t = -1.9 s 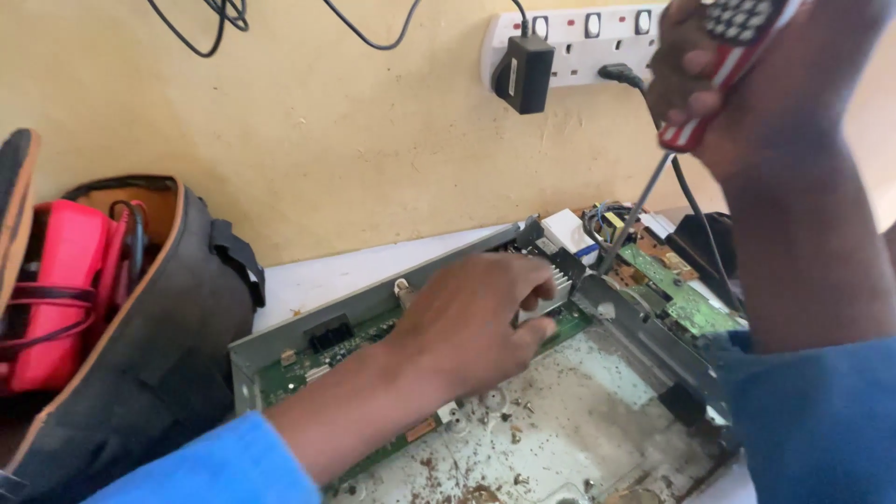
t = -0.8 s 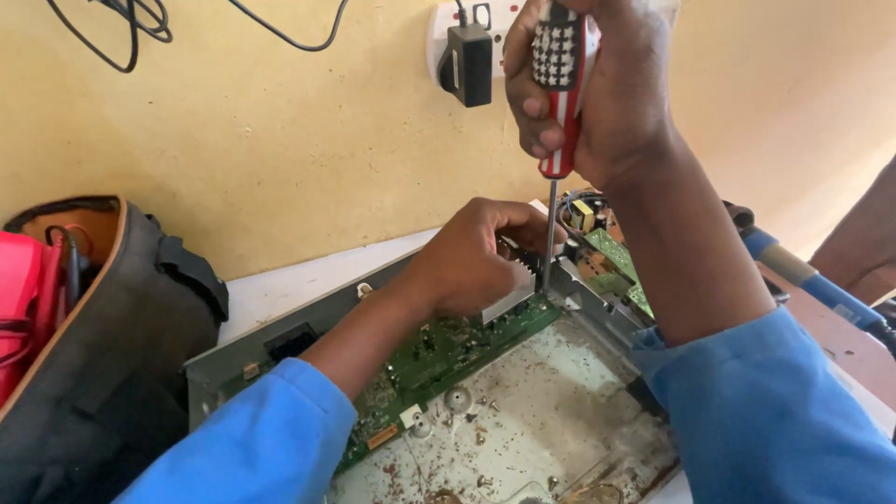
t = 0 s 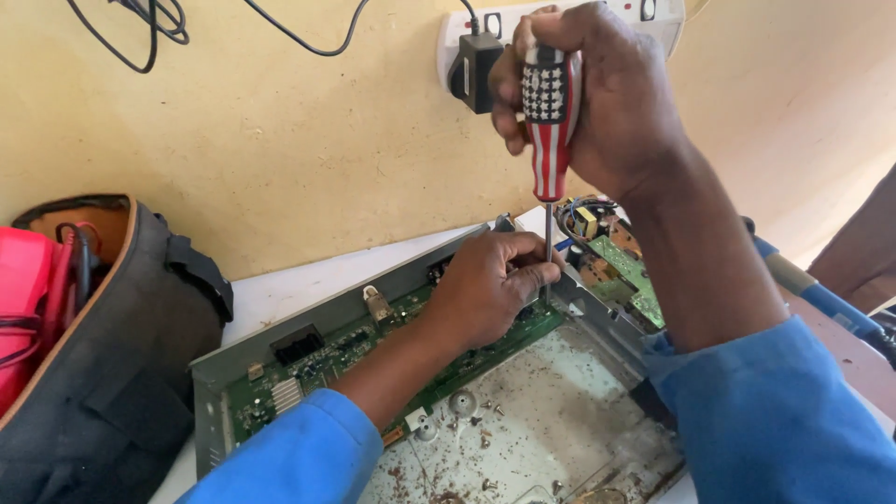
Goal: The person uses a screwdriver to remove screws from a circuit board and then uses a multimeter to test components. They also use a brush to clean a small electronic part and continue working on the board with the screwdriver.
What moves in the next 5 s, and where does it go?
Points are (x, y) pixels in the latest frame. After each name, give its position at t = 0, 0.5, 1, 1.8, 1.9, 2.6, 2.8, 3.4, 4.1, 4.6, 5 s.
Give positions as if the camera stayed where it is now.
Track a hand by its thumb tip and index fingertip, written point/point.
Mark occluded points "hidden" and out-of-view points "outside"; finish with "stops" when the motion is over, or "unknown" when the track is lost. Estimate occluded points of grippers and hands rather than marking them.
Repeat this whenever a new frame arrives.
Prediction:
stars-and-stripes screwdriver: (550, 161) (595, 176) (587, 179) (571, 172) (574, 173) (668, 112) (602, 109) (535, 162) (452, 191) (400, 166) (389, 174)
left hand: (556, 270)/(558, 276) (571, 261)/(584, 263) (576, 253)/(580, 254) (588, 260)/(555, 266) (593, 261)/(556, 262) (512, 378)/(505, 357) (496, 449)/(487, 419) (322, 307)/(326, 318) (311, 311)/(327, 323) (331, 295)/(345, 294) (404, 230)/(420, 236)
right hand: (542, 28)/(519, 74) (634, 18)/(586, 83) (612, 49)/(555, 38) (550, 124)/(522, 78) (548, 101)/(523, 77) outside outside (567, 34)/(552, 45) (445, 80)/(473, 110) (421, 26)/(394, 73) (345, 33)/(334, 90)

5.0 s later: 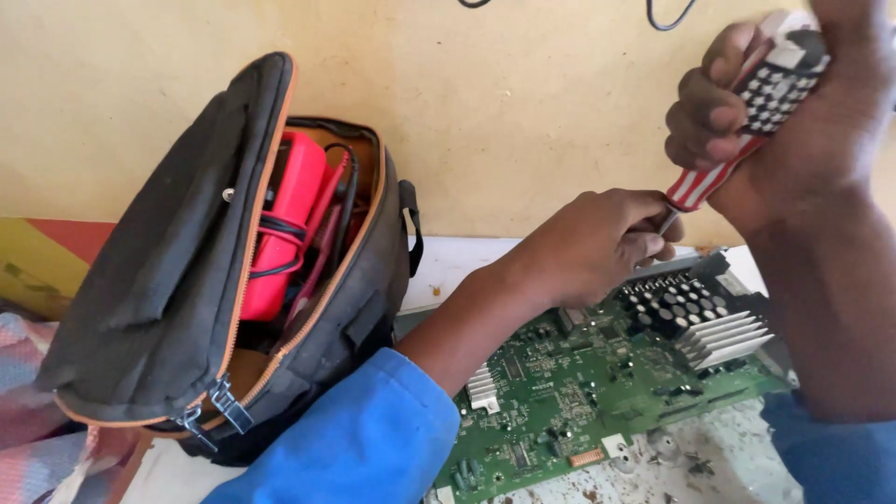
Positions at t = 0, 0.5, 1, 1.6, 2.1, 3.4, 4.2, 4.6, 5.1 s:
stars-and-stripes screwdriver: (704, 176) (674, 170) (665, 163) (700, 168) (689, 168) outside (570, 205) (525, 229) (506, 220)
left hand: (654, 238)/(668, 249) (666, 248)/(625, 244) (645, 250)/(646, 258) (651, 251)/(650, 250) (682, 252)/(637, 249) (662, 449)/(669, 425) (516, 298)/(509, 310) (488, 310)/(489, 321) (485, 304)/(481, 317)
right hand: (819, 5)/(723, 69) (756, 30)/(704, 55) (745, 34)/(680, 50) (830, 38)/(717, 50) (696, 80)/(701, 37) outside (703, 18)/(581, 109) (614, 67)/(513, 139) (560, 64)/(535, 86)

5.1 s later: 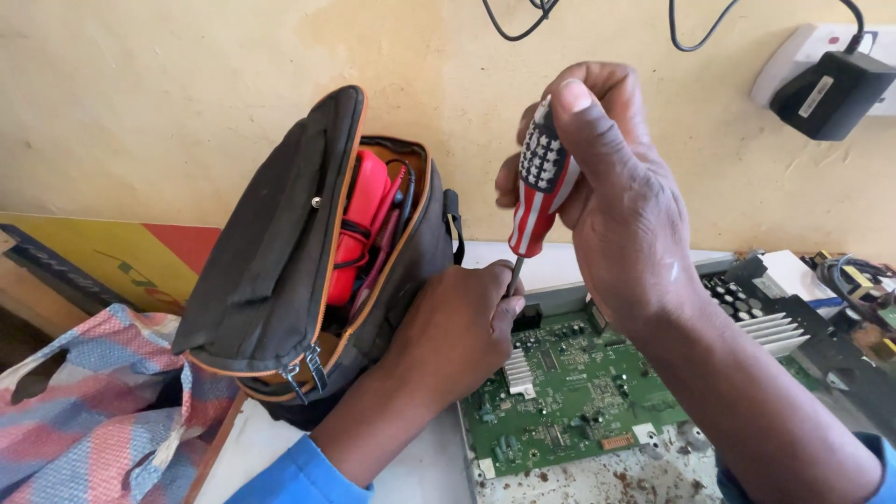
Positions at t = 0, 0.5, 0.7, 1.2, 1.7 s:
stars-and-stripes screwdriver: (532, 221) (509, 225) (503, 212) (524, 213) (513, 220)
left hand: (514, 298)/(511, 310) (506, 281)/(523, 279) (527, 272)/(501, 285) (507, 289)/(519, 279) (480, 285)/(506, 278)
right hand: (570, 95)/(553, 110) (493, 104)/(485, 125) (527, 77)/(507, 113) (471, 139)/(511, 114) (437, 172)/(483, 127)

